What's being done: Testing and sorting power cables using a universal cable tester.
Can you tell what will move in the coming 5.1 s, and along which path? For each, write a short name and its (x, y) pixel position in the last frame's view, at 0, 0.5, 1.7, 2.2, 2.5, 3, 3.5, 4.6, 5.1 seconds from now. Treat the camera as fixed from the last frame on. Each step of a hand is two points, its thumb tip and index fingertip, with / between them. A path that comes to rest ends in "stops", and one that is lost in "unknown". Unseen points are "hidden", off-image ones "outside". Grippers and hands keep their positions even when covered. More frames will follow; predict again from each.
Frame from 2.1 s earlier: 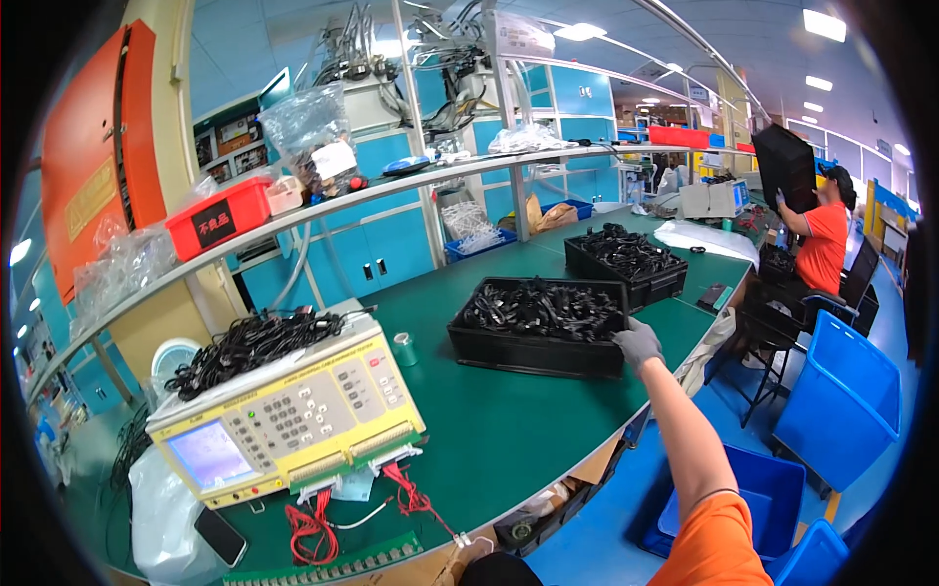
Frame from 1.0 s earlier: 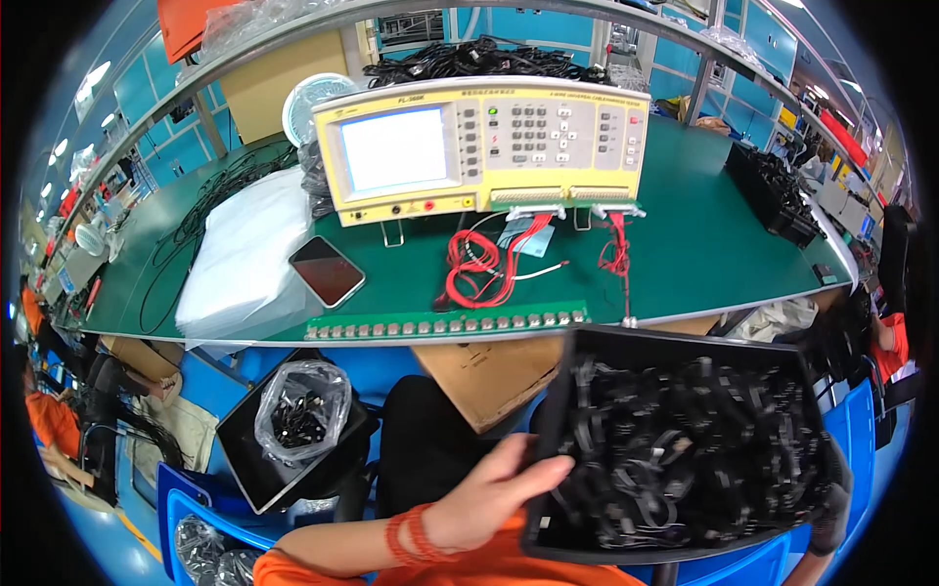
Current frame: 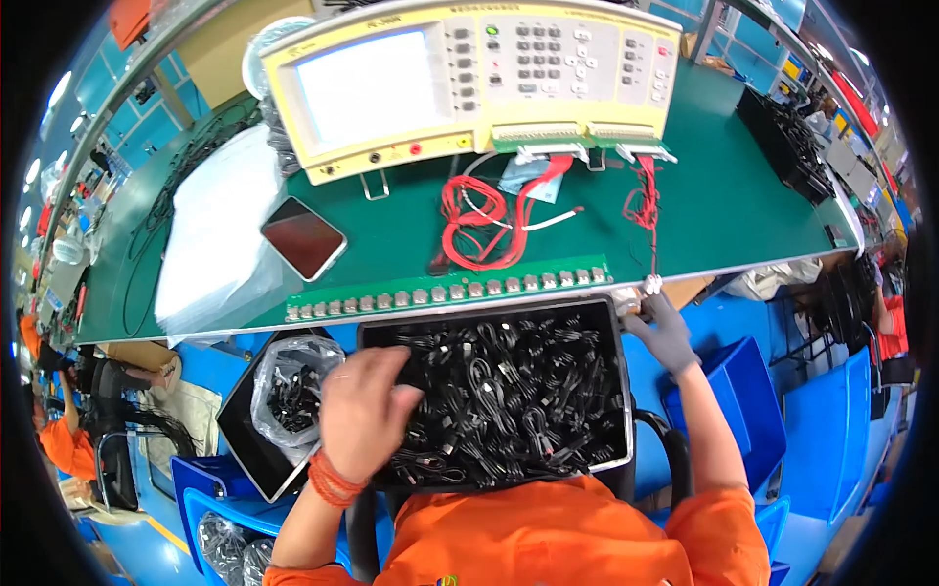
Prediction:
white test lead: (650, 296) (701, 316) (626, 325) (644, 349) (644, 349) (644, 349) hidden (648, 366) (653, 373)
coiled black cable: hidden hidden hidden hidden (539, 376) (523, 353) (480, 334) (486, 364) (476, 368)
left hand: (417, 410)/(399, 374) (491, 420)/(494, 384) (379, 382)/(388, 356) (415, 392)/(414, 368) (545, 398)/(525, 359) (527, 367)/(527, 346) (490, 341)/(505, 342) (505, 372)/(502, 385) (493, 366)/(480, 357)
right hand: (631, 318)/(637, 295) (702, 342)/(691, 350) (648, 347)/(645, 331) (581, 404)/(591, 382) (552, 374)/(554, 367) (537, 356)/(534, 346) (598, 328)/(585, 317) (520, 387)/(515, 369) (508, 364)/(507, 355)

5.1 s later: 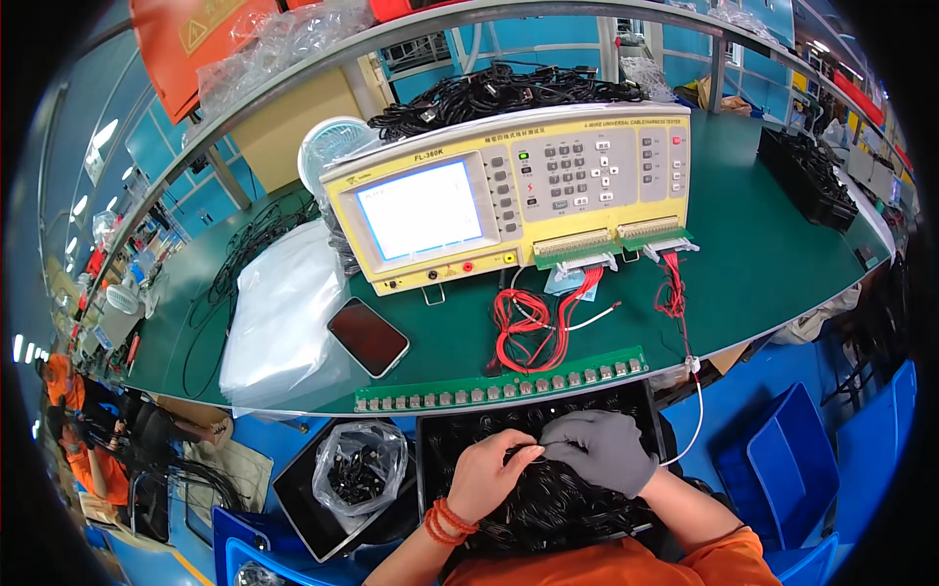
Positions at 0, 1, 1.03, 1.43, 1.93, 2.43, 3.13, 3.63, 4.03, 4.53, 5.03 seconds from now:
white test lead: (690, 444) (679, 431) (680, 432) (672, 432) (672, 431) (671, 431) (672, 433) (673, 433) (667, 414) (649, 422) (663, 410)
coiled black cable: (525, 453) (522, 419) (528, 424) (362, 462) hidden hidden hidden hidden hidden hidden hidden
coiled black cable: hidden hidden hidden hidden (543, 458) (509, 449) (521, 457) (516, 417) (518, 422) (363, 454) hidden
left hand: (541, 451)/(529, 442) (518, 399)/(535, 427) (524, 410)/(536, 437) (381, 462)/(367, 455) (527, 453)/(548, 452) (525, 450)/(528, 442) (541, 465)/(544, 459) (520, 410)/(524, 423) (511, 391)/(527, 422) (387, 456)/(373, 451) (522, 455)/(544, 466)
right hand: (554, 448)/(554, 440) (558, 430)/(560, 419) (557, 435)/(559, 422) (541, 457)/(556, 445) (555, 464)/(564, 439) (554, 468)/(555, 449) (550, 460)/(550, 450) (549, 422)/(548, 416) (536, 400)/(533, 402) (519, 470)/(528, 455) (548, 460)/(549, 439)

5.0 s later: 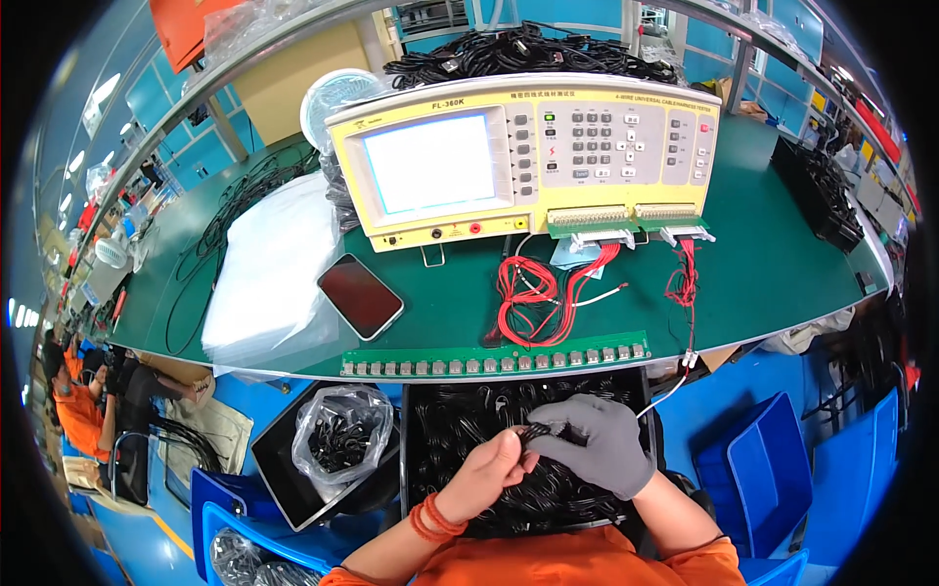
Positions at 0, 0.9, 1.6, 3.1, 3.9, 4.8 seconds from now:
white test lead: (660, 400) (656, 400) (651, 402) (644, 410) (654, 398) (652, 396)
coiled black cable: (530, 435) (510, 446) (508, 398) (357, 417) hidden hidden
coiled black cable: hidden hidden hidden hidden (505, 419) (510, 400)
left hand: (515, 434)/(535, 447) (527, 444)/(532, 449) (509, 387)/(515, 391) (375, 427)/(366, 410) (524, 422)/(529, 412) (516, 388)/(515, 387)
right hand: (542, 442)/(546, 420) (552, 453)/(551, 440) (541, 403)/(544, 394) (518, 421)/(543, 403) (552, 449)/(556, 425) (547, 402)/(548, 396)

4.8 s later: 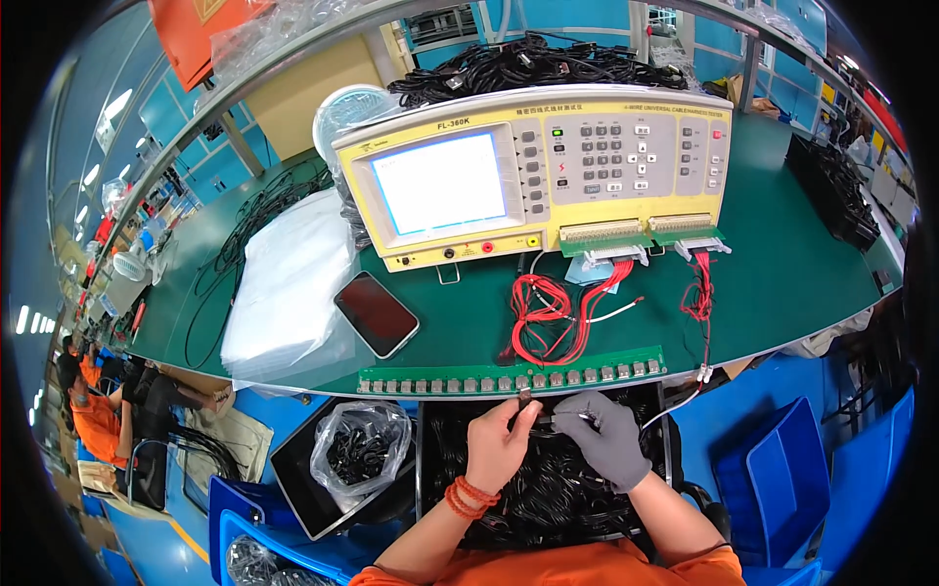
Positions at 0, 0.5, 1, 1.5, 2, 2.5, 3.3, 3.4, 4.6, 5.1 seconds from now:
white test lead: (668, 412) (667, 408) (641, 425) (662, 412) (665, 409) (664, 410) (661, 413) (661, 413) (666, 411) (671, 432)
coiled black cable: (525, 416) (526, 431) (446, 456) hidden hidden hidden hidden hidden hidden hidden
coiled black cable: hidden hidden hidden (531, 446) (542, 483) (527, 450) (524, 449) (523, 447) (528, 442) (525, 425)
left hand: (531, 404)/(530, 403) (528, 399)/(533, 422) (450, 459)/(443, 454) (535, 450)/(550, 465) (540, 456)/(556, 476) (530, 446)/(549, 440) (539, 458)/(542, 464) (540, 458)/(542, 464) (528, 438)/(549, 437) (533, 428)/(535, 429)
right hand: (562, 419)/(563, 412) (555, 427)/(554, 418) (594, 403)/(594, 402) (560, 478)/(560, 468) (558, 456)/(559, 443) (562, 451)/(562, 440) (559, 466)/(560, 456) (561, 465)/(562, 454) (549, 443)/(558, 432) (550, 437)/(552, 432)

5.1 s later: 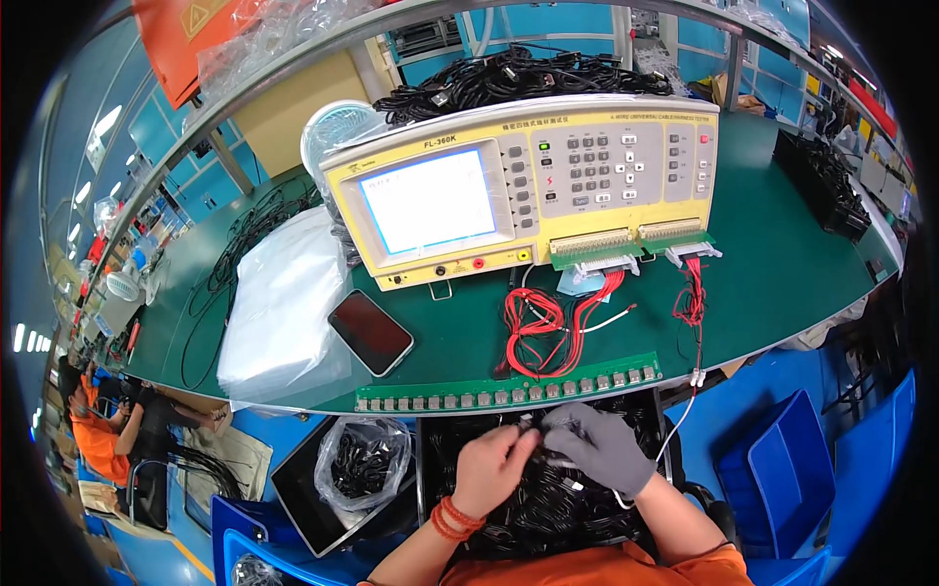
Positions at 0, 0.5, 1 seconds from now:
white test lead: (669, 437) (667, 423) (650, 425)
coiled black cable: (524, 437) (523, 430) (370, 457)
left hand: (531, 439)/(534, 440) (516, 400)/(536, 423) (381, 454)/(363, 446)
right hand: (549, 448)/(551, 442) (542, 447)/(557, 438) (527, 476)/(542, 461)

